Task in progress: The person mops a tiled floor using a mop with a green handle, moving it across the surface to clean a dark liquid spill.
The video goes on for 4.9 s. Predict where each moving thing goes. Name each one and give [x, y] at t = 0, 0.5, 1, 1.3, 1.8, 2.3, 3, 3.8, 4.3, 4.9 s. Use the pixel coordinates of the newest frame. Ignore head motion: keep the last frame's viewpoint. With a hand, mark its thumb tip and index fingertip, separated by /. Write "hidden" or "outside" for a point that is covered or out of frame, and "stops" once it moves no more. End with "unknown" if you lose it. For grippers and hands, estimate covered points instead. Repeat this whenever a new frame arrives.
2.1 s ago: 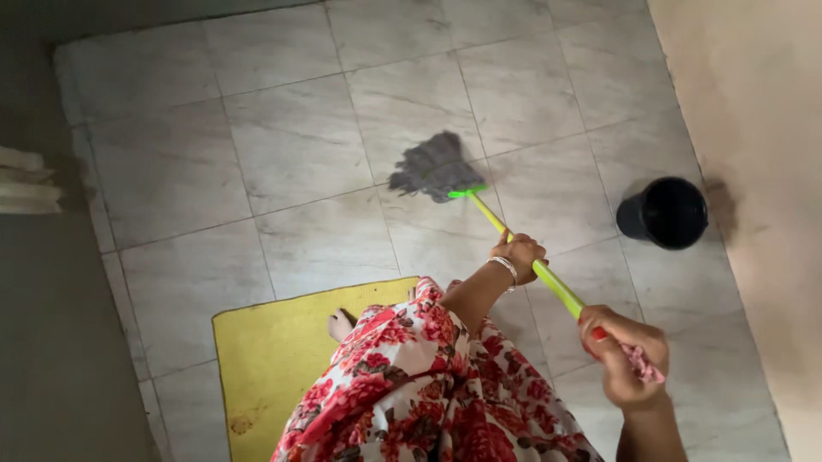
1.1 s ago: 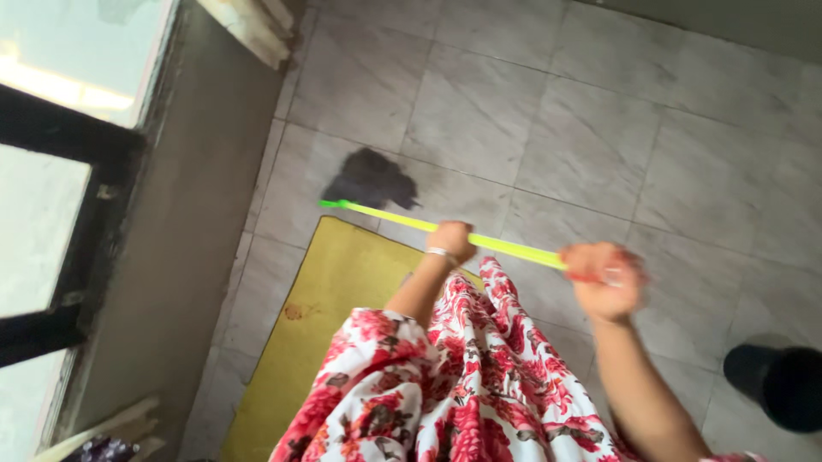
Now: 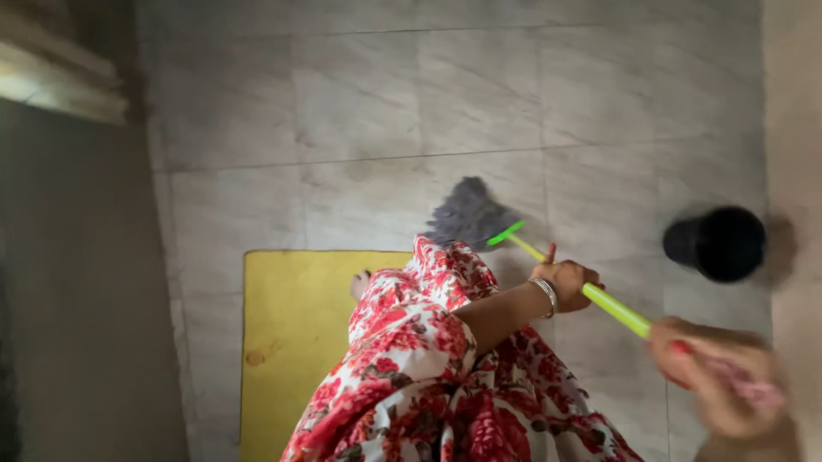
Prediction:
green-handled mop with grey head: [527, 248] [526, 247] [310, 299] [185, 332] [327, 249] [555, 202] [504, 220] [190, 304] [409, 256] [596, 232]
left hand: [595, 294]/[589, 290] [596, 287]/[574, 293] [413, 277]/[417, 267] [286, 290]/[288, 289] [407, 240]/[407, 245] [580, 253]/[583, 248] [567, 263]/[564, 259] [294, 263]/[294, 270] [496, 250]/[489, 254] [613, 289]/[597, 286]
right hand: [677, 349]/[666, 360] [662, 359]/[660, 374] [544, 328]/[540, 337] [305, 395]/[319, 394] [487, 353]/[498, 361] [748, 366]/[701, 377] [746, 358]/[721, 372] [325, 351]/[347, 371] [667, 326]/[637, 375] [662, 390]/[656, 402]

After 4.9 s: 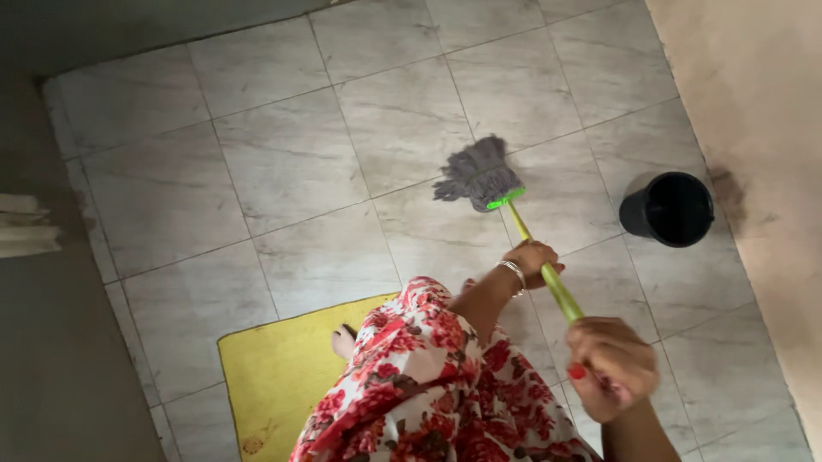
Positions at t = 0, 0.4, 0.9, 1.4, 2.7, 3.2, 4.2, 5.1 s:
green-handled mop with grey head: [518, 221] [429, 248] [175, 361] [147, 397] [446, 250] [217, 335] [331, 273] [436, 255]
left hand: [563, 269]/[549, 271] [520, 271]/[517, 266] [281, 315]/[282, 310] [267, 323]/[269, 329] [543, 278]/[540, 268] [329, 308]/[328, 293] [429, 269]/[427, 276] [523, 286]/[523, 278]
right hand: [579, 361]/[584, 374] [712, 321]/[709, 337] [313, 332]/[316, 363] [234, 432]/[287, 432] [751, 304]/[729, 332] [390, 323]/[403, 344] [493, 381]/[521, 403] [692, 316]/[673, 349]

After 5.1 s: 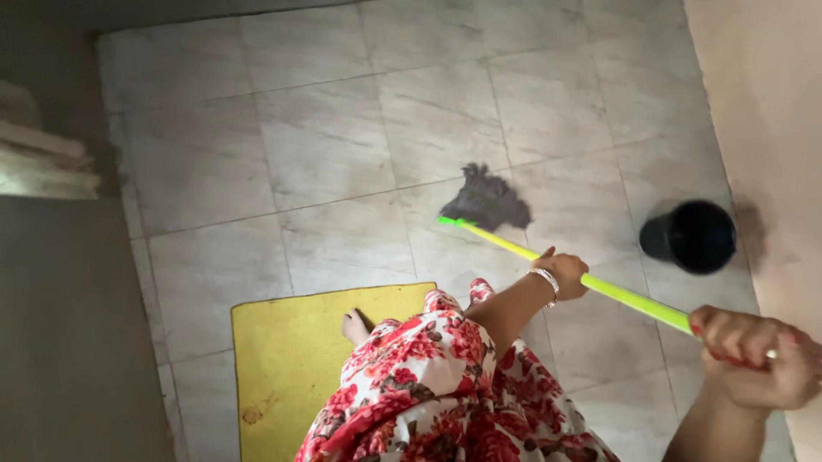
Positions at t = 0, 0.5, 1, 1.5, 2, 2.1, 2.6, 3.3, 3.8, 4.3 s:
green-handled mop with grey head: [507, 245] [312, 290] [138, 365] [348, 276] [524, 223] [528, 229] [444, 263] [119, 370] [263, 328] [489, 250]
left hand: [584, 288]/[582, 280] [410, 281]/[412, 267] [265, 318]/[264, 322] [444, 278]/[442, 279] [568, 275]/[562, 275] [572, 285]/[572, 282] [539, 293]/[535, 286] [250, 323]/[248, 320] [380, 306]/[380, 302] [554, 299]/[548, 299]
right hand: [788, 335]/[759, 364] [537, 289]/[535, 313] [233, 438]/[265, 434] [506, 380]/[524, 405] [630, 341]/[626, 376] [639, 345]/[632, 377] [778, 328]/[738, 349] [216, 406]/[252, 409] [392, 408]/[404, 407] [596, 385]/[604, 419]

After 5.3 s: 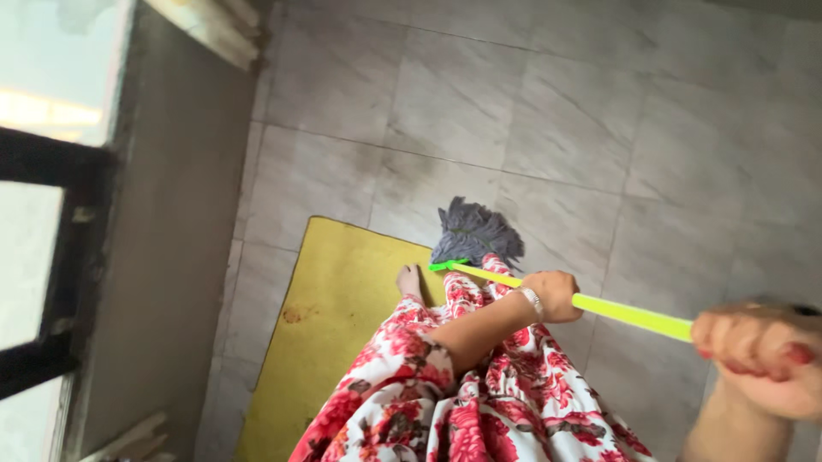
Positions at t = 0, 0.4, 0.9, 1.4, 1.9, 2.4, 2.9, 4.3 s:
green-handled mop with grey head: [495, 277] [381, 289] [263, 259] [413, 224] [654, 250] [638, 260] [466, 229] [608, 256]
left hand: [576, 305]/[569, 306] [478, 316]/[470, 309] [353, 274]/[354, 269] [480, 258]/[481, 252] [658, 322]/[658, 317] [678, 335]/[675, 330] [541, 276]/[542, 265] [635, 321]/[635, 317]
right hand: [784, 357]/[777, 371] [530, 434]/[559, 429] [376, 352]/[393, 355] [581, 361]/[586, 379] outside outside [726, 383]/[706, 394] outside

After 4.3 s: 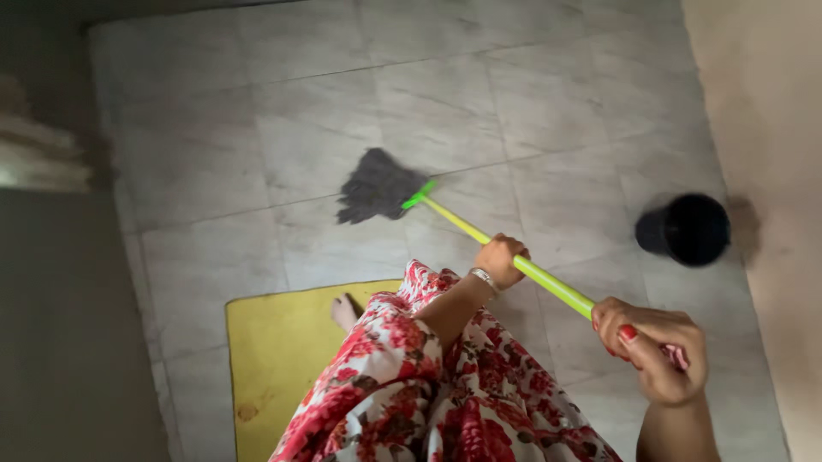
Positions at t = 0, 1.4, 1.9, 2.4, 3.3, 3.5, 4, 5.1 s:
green-handled mop with grey head: [459, 222] [202, 320] [160, 341] [424, 255] [417, 273] [323, 295] [95, 373] [493, 240]
left hand: [525, 264]/[526, 260] [312, 291]/[309, 273] [289, 303]/[289, 300] [508, 285]/[511, 280] [515, 298]/[512, 292] [421, 289]/[423, 281] [235, 328]/[236, 324] [543, 301]/[542, 297]
right hand: [630, 332]/[636, 360] [363, 304]/[386, 318] [283, 389]/[303, 387] [596, 376]/[618, 405] [715, 335]/[703, 352] [576, 287]/[575, 307] [196, 399]/[224, 400] [617, 386]/[608, 378]

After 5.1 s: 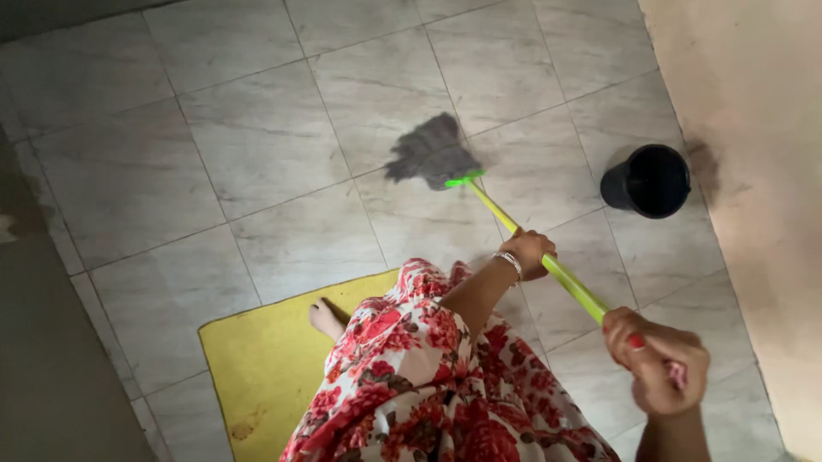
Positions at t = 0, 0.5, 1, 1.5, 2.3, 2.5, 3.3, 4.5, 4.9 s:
green-handled mop with grey head: [495, 209] [439, 249] [167, 367] [137, 383] [483, 242] [492, 239] [185, 348] [417, 222] [484, 217]
left hand: [549, 266]/[548, 263] [531, 270]/[527, 266] [282, 321]/[283, 308] [278, 328]/[274, 323] [547, 288]/[547, 282] [555, 290]/[553, 285] [304, 305]/[307, 295] [494, 257]/[495, 253] [538, 268]/[536, 262]
right hand: [641, 342]/[630, 335] [742, 298]/[724, 312] [323, 323]/[343, 338] [247, 443]/[274, 428] [579, 366]/[571, 365] [600, 356]/[596, 367] [351, 345]/[379, 348] [597, 361]/[610, 389] [642, 343]/[627, 350]

